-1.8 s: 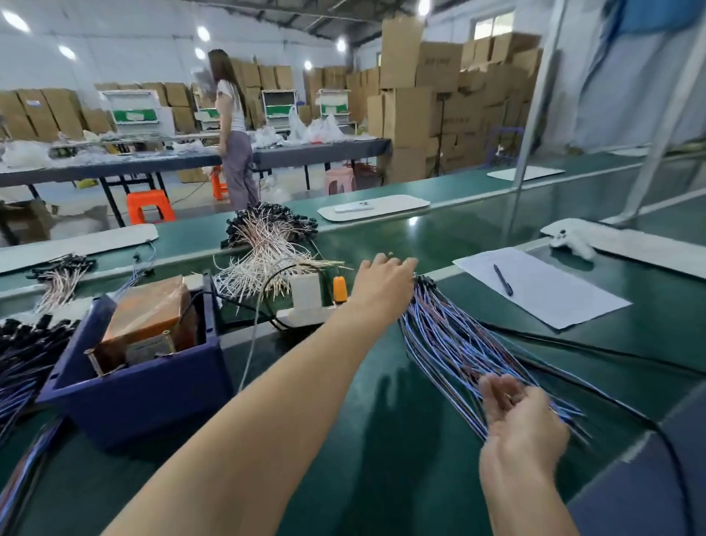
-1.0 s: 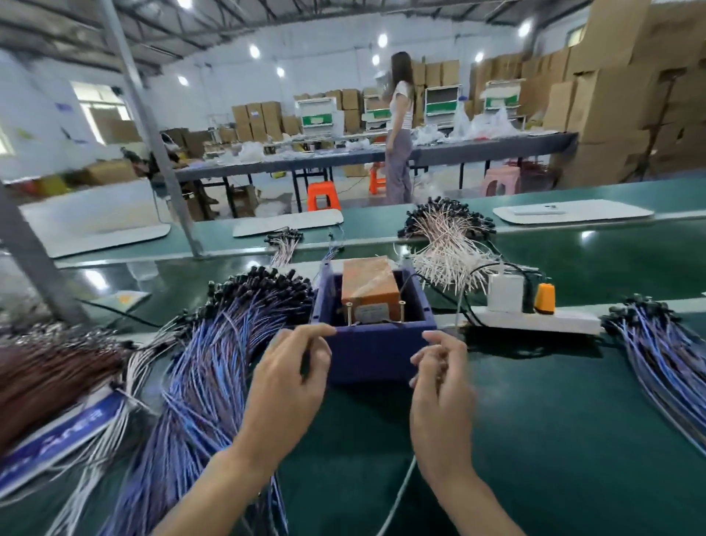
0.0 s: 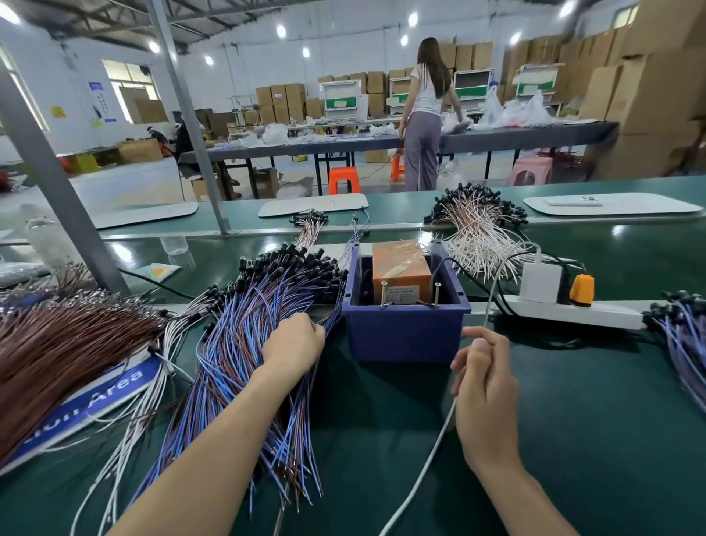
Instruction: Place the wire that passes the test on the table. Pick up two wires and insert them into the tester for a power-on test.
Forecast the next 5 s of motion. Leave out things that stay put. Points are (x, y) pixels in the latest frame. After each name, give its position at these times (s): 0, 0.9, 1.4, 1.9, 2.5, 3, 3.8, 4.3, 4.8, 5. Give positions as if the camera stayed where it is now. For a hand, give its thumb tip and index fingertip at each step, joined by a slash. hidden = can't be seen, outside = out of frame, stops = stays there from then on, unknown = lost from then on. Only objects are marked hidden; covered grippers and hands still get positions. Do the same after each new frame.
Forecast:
blue and brown wire pair with black lamp socket: hidden hidden hidden (390, 306) (430, 429) (423, 439) (419, 433) stops
left hand: (311, 323)/(308, 336) (332, 287)/(336, 294) unknown
right hand: (480, 344)/(460, 336) (481, 335)/(458, 333) (454, 346)/(430, 351) (478, 326)/(447, 301) (460, 346)/(457, 353) (434, 362)/(430, 370) (466, 350)/(466, 336) (465, 350)/(462, 339) (466, 349)/(463, 336) (470, 346)/(467, 334)

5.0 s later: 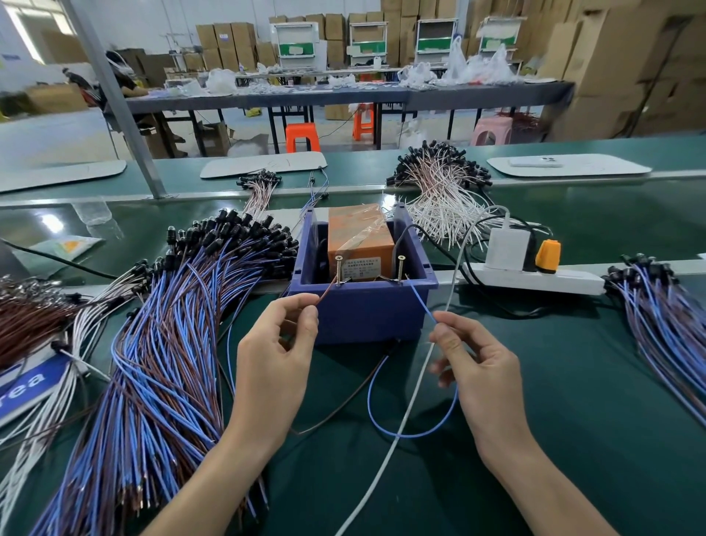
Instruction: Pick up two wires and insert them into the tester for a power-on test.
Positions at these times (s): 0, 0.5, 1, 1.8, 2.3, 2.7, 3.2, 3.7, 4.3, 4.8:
blue and brown wire pair with black lamp socket: (381, 430) (381, 431) (381, 432) (383, 429) (385, 427) (385, 428) (388, 429) (392, 282) (341, 146) (310, 197)
left hand: (310, 310)/(318, 301) (304, 309)/(314, 303) (307, 311)/(317, 306) (303, 308)/(311, 302) (302, 308)/(311, 303) (302, 307)/(312, 303) (347, 293)/(367, 289) (361, 103)/(379, 107) (271, 140)/(287, 161) (275, 170)/(282, 146)
right hand: (436, 327)/(433, 315) (433, 329)/(429, 315) (429, 331)/(426, 317) (434, 327)/(430, 314) (441, 326)/(437, 316) (440, 325)/(437, 313) (425, 326)/(409, 310) (388, 109)/(372, 113) (386, 16)/(379, 14) (357, 160)/(364, 121)

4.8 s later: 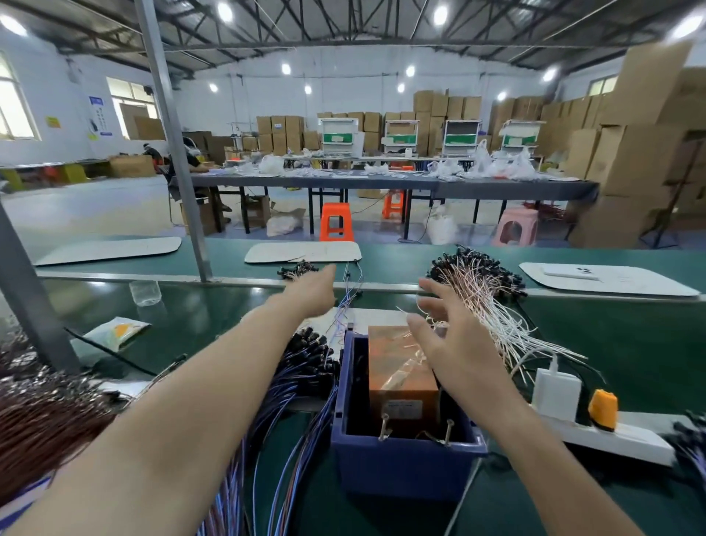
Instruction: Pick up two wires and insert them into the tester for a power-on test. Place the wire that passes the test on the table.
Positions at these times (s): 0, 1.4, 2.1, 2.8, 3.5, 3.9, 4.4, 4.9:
blue and brown wire pair with black lamp socket: hidden (236, 326) (448, 485) outside outside outside outside outside
left hand: (323, 289)/(330, 265) (252, 261)/(236, 244) (352, 456)/(345, 445) (376, 512)/(380, 498) (424, 522)/outside (412, 526)/outside (377, 509)/(386, 491) (347, 494)/(346, 441)
right hand: (409, 314)/(416, 276) (418, 528)/(398, 506) (504, 490)/(470, 423) outside outside outside outside/(469, 485) (495, 535)/(488, 494)

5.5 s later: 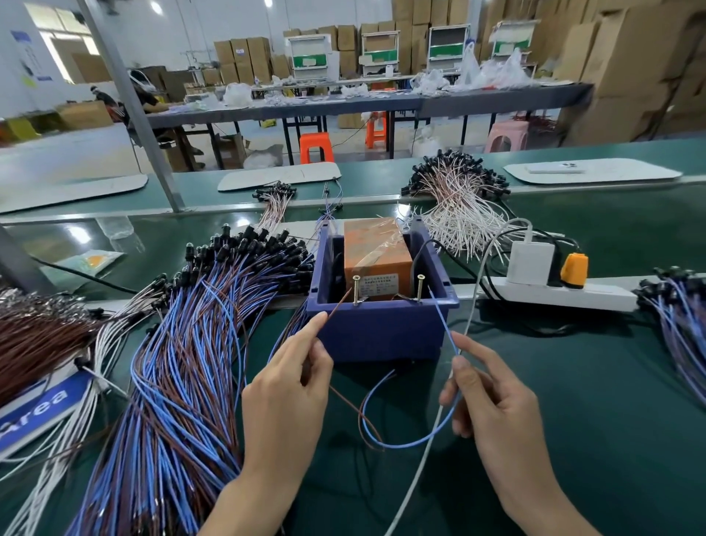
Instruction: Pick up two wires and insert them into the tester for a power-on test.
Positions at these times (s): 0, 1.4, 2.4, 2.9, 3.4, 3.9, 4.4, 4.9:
blue and brown wire pair with black lamp socket: (392, 445) (393, 454) (392, 475) (446, 418) (488, 391) (558, 408) outside outside
left hand: (321, 349)/(325, 314) (321, 344)/(329, 323) (400, 379)/(405, 382) (430, 418)/(444, 417) (435, 426)/(452, 404) (447, 435)/(459, 424) (665, 295)/(697, 282) (647, 390)/(663, 342)
right hand: (458, 362)/(448, 335) (453, 363)/(442, 341) (418, 401)/(412, 394) (485, 359)/(474, 337) (544, 348)/(543, 330) (686, 370)/(694, 362) outside outside

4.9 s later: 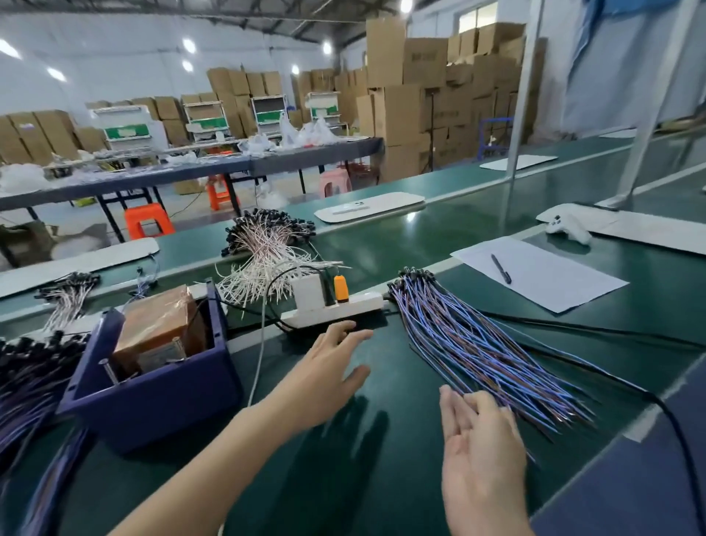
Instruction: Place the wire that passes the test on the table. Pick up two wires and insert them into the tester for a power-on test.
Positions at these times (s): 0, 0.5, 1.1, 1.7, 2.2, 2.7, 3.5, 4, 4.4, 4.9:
blue and brown wire pair with black lamp socket: hidden hidden hidden outside outside (39, 326) (213, 501) (189, 520) (173, 533) (170, 528)
left hand: (368, 364)/(372, 326) (96, 471)/(89, 500) outside outside outside (12, 313)/(41, 321) (168, 461)/(171, 462) (165, 445)/(183, 433) (166, 443)/(181, 441) (55, 439)/(81, 424)
right hand: (466, 401)/(485, 387) (162, 437)/(134, 441) (204, 415)/(172, 422) (204, 415)/(174, 424) (201, 418)/(170, 428) (157, 443)/(173, 393) (265, 389)/(254, 400) (182, 434)/(167, 443) (166, 443)/(167, 448) (240, 384)/(204, 411)

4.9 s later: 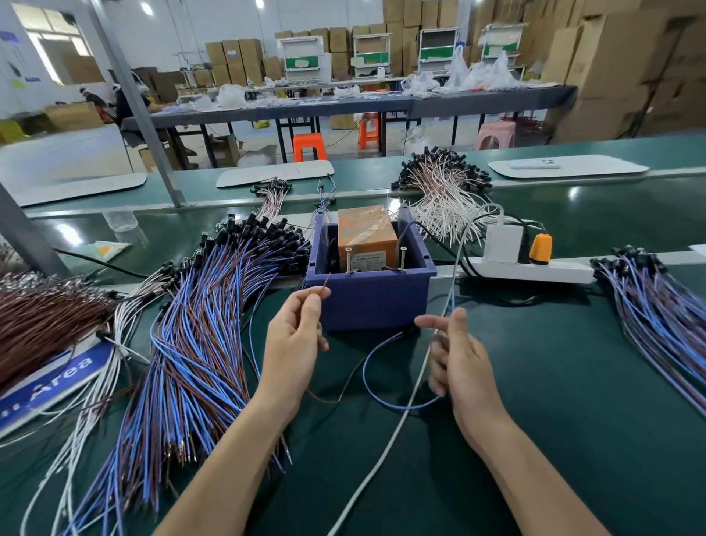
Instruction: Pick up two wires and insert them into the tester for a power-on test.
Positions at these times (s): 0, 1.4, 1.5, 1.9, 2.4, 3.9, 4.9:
blue and brown wire pair with black lamp socket: (381, 401) (387, 387) stops
left hand: (310, 298)/(328, 293) (318, 296)/(319, 297) (318, 297)/(319, 299) (320, 299)/(322, 301) (320, 299)/(323, 302) (325, 302)/(326, 306) (325, 303)/(327, 307)
right hand: (455, 308)/(414, 320) (435, 296)/(433, 292) (436, 297)/(431, 290) (444, 302)/(432, 281) stops

